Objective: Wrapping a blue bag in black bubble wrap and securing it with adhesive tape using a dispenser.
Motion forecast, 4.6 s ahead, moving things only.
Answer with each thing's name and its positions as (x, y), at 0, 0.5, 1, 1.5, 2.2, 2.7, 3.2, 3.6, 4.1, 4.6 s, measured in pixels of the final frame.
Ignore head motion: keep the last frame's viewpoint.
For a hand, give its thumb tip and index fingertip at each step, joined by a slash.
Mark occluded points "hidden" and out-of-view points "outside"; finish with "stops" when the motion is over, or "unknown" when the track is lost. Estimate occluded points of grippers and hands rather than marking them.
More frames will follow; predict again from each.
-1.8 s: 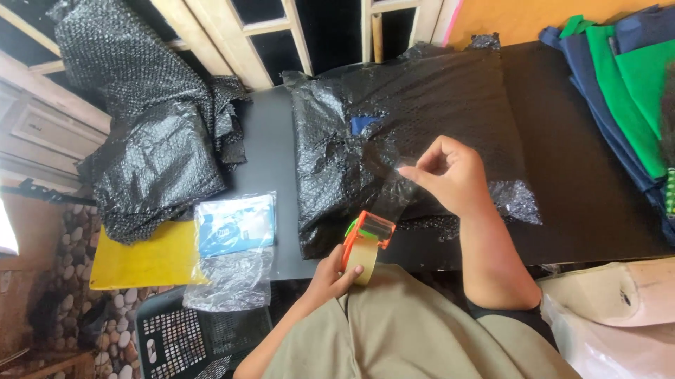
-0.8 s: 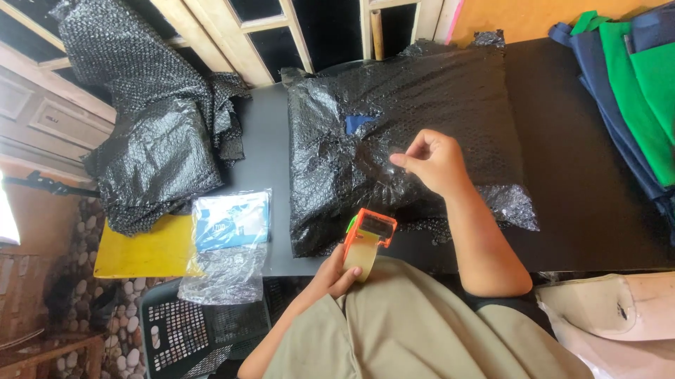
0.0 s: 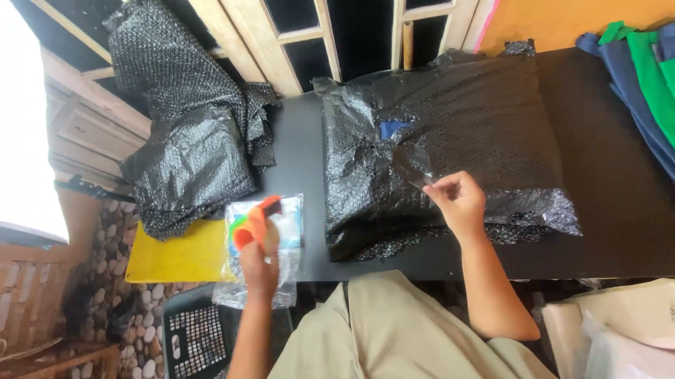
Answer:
orange tape dispenser with tape roll: (255, 228) (216, 246) (214, 253) stops
strip of clear tape: (416, 175) (409, 166) (400, 158) (401, 91) (392, 105) (386, 118) (397, 120) (386, 120) (381, 126) (382, 126)
left hand: (276, 241)/(271, 236) (231, 249)/(211, 247) (334, 177)/(328, 160) (363, 159)/(361, 137) (366, 165)/(374, 139) (378, 142)/(377, 127) (376, 147)/(379, 130) (369, 134)/(358, 119) (367, 144)/(361, 147) (362, 147)/(358, 148)
right hand: (422, 186)/(436, 187) (414, 207)/(421, 192) (411, 177)/(418, 148) (403, 133)/(410, 87) (385, 138)/(398, 102) (384, 145)/(391, 112) (385, 143)/(409, 111) (378, 144)/(396, 113) (378, 146)/(390, 115) (377, 147)/(391, 118)

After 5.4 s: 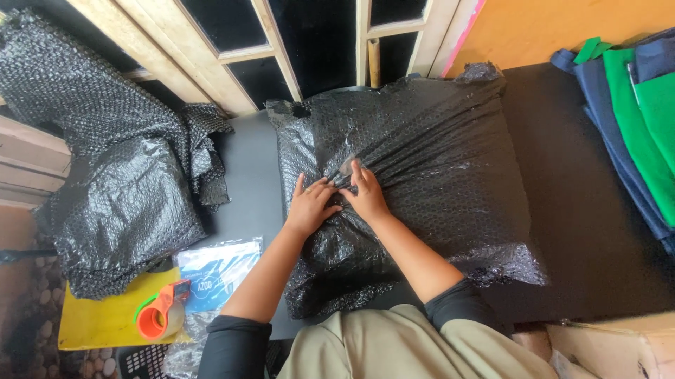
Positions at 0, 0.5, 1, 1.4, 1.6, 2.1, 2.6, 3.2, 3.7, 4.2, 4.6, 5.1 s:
strip of clear tape: (347, 166) (361, 154) (344, 177) (341, 183) (341, 182) (341, 184) (341, 184) (337, 184) (342, 188) (336, 187) (327, 188) (326, 190)
left hand: (341, 209)/(336, 189) (338, 210)/(326, 189) (337, 210)/(321, 187) (337, 210)/(319, 185) (337, 210)/(318, 185) (336, 211)/(321, 182) (337, 211)/(322, 178) (337, 209)/(319, 186) (338, 209)/(323, 189) (335, 210)/(325, 188) (334, 207)/(312, 184) (337, 202)/(307, 175)
right hand: (343, 189)/(354, 160) (351, 181)/(339, 168) (333, 222)/(326, 176) (326, 226)/(325, 181) (325, 226)/(325, 181) (317, 224)/(326, 179) (318, 222)/(328, 179) (320, 228)/(339, 178) (342, 210)/(346, 194) (328, 200)/(333, 185) (327, 194)/(326, 191) (323, 197)/(322, 194)

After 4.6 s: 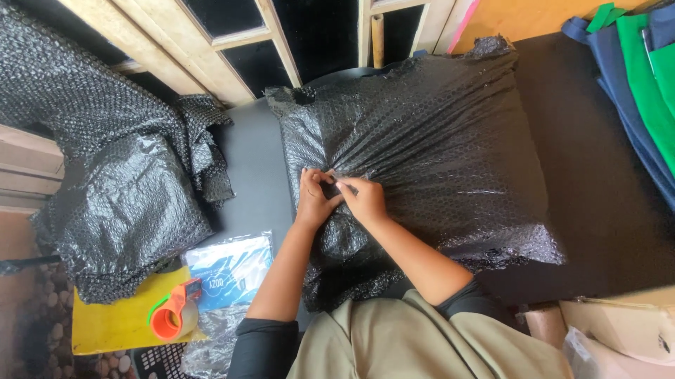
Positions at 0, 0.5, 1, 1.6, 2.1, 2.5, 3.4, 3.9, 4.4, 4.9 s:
left hand: (345, 197)/(321, 174) (348, 192)/(316, 166) (323, 196)/(327, 181) (333, 193)/(329, 177) (335, 193)/(316, 158) (322, 195)/(321, 173) (335, 206)/(325, 179) (341, 199)/(332, 168) (335, 204)/(321, 169) (324, 252)/(298, 240)
right hand: (338, 184)/(337, 181) (333, 187)/(332, 184) (335, 182)/(338, 177) (328, 187)/(327, 182) (323, 189)/(324, 187) (319, 196)/(326, 187) (328, 196)/(339, 173) (326, 225)/(336, 188) (359, 200)/(361, 167) (529, 192)/(551, 179)

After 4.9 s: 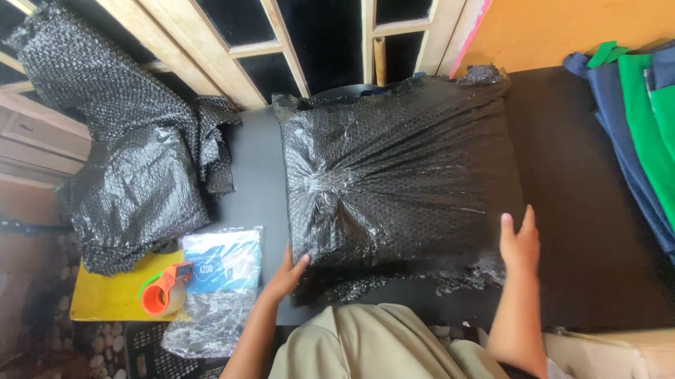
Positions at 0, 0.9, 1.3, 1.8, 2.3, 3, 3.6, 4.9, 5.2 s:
orange tape dispenser with tape roll: (164, 293) (164, 293) (160, 292) (165, 282) (335, 335) (391, 365) (350, 353) (340, 327) (348, 334)
blue bag wrapped in black bubble wrap: (404, 184) (399, 191) (401, 210) stops
left hand: (304, 251)/(284, 238) (278, 289)/(272, 275) (202, 309)/(151, 294) (167, 299)/(159, 295) (322, 378)/(320, 365) outside/(386, 374) outside/(352, 357) (339, 363)/(324, 367) (346, 371)/(334, 373)
right hand: (507, 215)/(531, 205) (386, 264)/(389, 249) (387, 320)/(388, 306) (396, 329)/(394, 313) outside/(347, 319) (434, 378)/(411, 318) (362, 352)/(373, 338) (365, 343)/(383, 336) (412, 327)/(419, 325)

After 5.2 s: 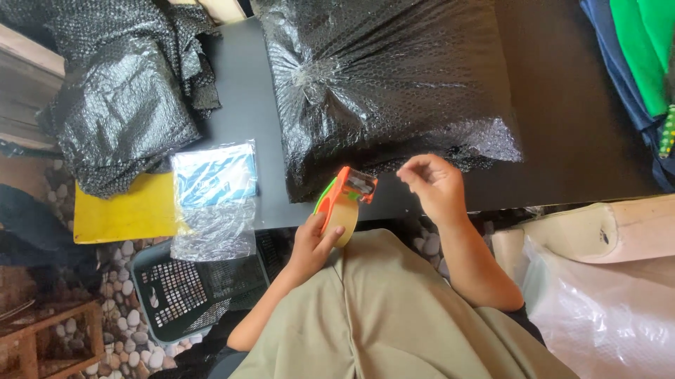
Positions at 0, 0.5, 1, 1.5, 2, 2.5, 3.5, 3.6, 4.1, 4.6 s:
orange tape dispenser with tape roll: (342, 205) (364, 206) (367, 208) (360, 208) (355, 205) (358, 213) (367, 225) (375, 227) (401, 222) (361, 208)
strip of clear tape: hidden hidden hidden hidden hidden hidden (432, 200) (439, 202) (465, 221) (516, 217)
left hand: (342, 227)/(331, 233) (363, 229)/(348, 234) (369, 229)/(353, 232) (363, 231)/(346, 233) (358, 234)/(344, 231) (364, 246)/(358, 216) (358, 252)/(344, 245) (366, 252)/(352, 246) (392, 248)/(387, 230) (361, 236)/(344, 241)
right hand: (399, 170)/(406, 169) (409, 188)/(411, 185) (403, 187)/(404, 186) (393, 198)/(398, 196) (380, 190)/(384, 198) (382, 201)/(393, 190) (441, 187)/(462, 165) (447, 189)/(466, 168) (471, 211)/(487, 199) (509, 206)/(507, 190)

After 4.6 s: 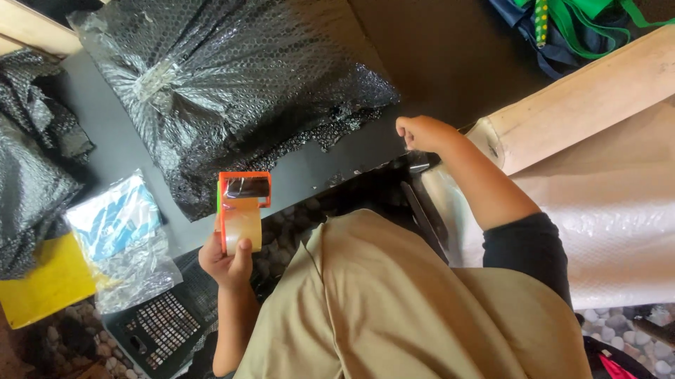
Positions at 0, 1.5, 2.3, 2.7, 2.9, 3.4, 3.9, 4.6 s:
orange tape dispenser with tape roll: (242, 211) (298, 197) (321, 201) (328, 205) (329, 206) (330, 210) (291, 207) (270, 191)
strip of clear tape: (416, 161) (413, 147) stops
strip of clear tape: hidden hidden hidden (357, 156) (353, 157) (350, 162) (358, 181) (403, 169)
left hand: (247, 240)/(236, 249) (319, 223)/(299, 218) (337, 234)/(310, 227) (328, 236)/(317, 232) (329, 241)/(321, 230) (328, 241)/(318, 236) (314, 237)/(288, 210) (279, 221)/(269, 215)
right hand: (411, 151)/(404, 136) (316, 174)/(320, 174) (339, 181)/(351, 178) (364, 138)/(379, 133) (362, 136)/(376, 133) (352, 144)/(365, 141) (361, 167)/(369, 164) (392, 161)/(394, 155)

